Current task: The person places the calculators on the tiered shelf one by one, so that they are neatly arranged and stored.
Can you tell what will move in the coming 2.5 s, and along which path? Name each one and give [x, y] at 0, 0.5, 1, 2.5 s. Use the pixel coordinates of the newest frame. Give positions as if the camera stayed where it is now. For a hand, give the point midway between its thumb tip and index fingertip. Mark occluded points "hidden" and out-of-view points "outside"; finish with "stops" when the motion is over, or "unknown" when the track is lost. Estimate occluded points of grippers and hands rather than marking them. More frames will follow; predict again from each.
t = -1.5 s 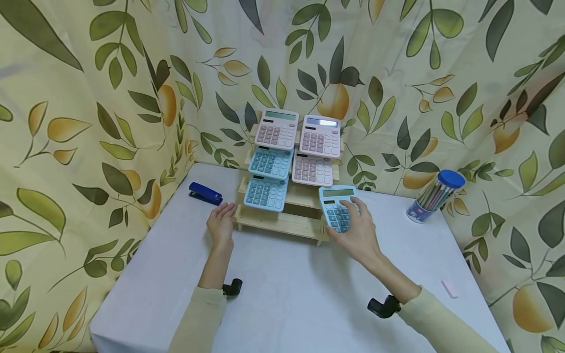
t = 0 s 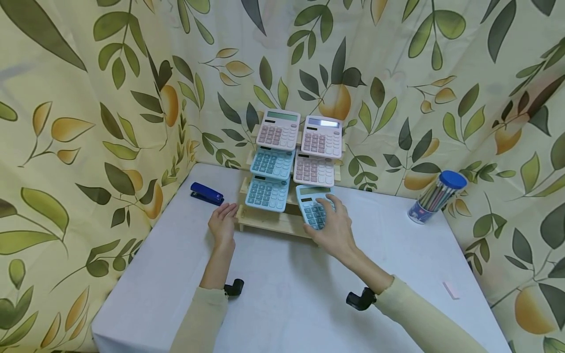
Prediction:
right hand: [320, 213] [316, 211] [313, 207] [305, 203]

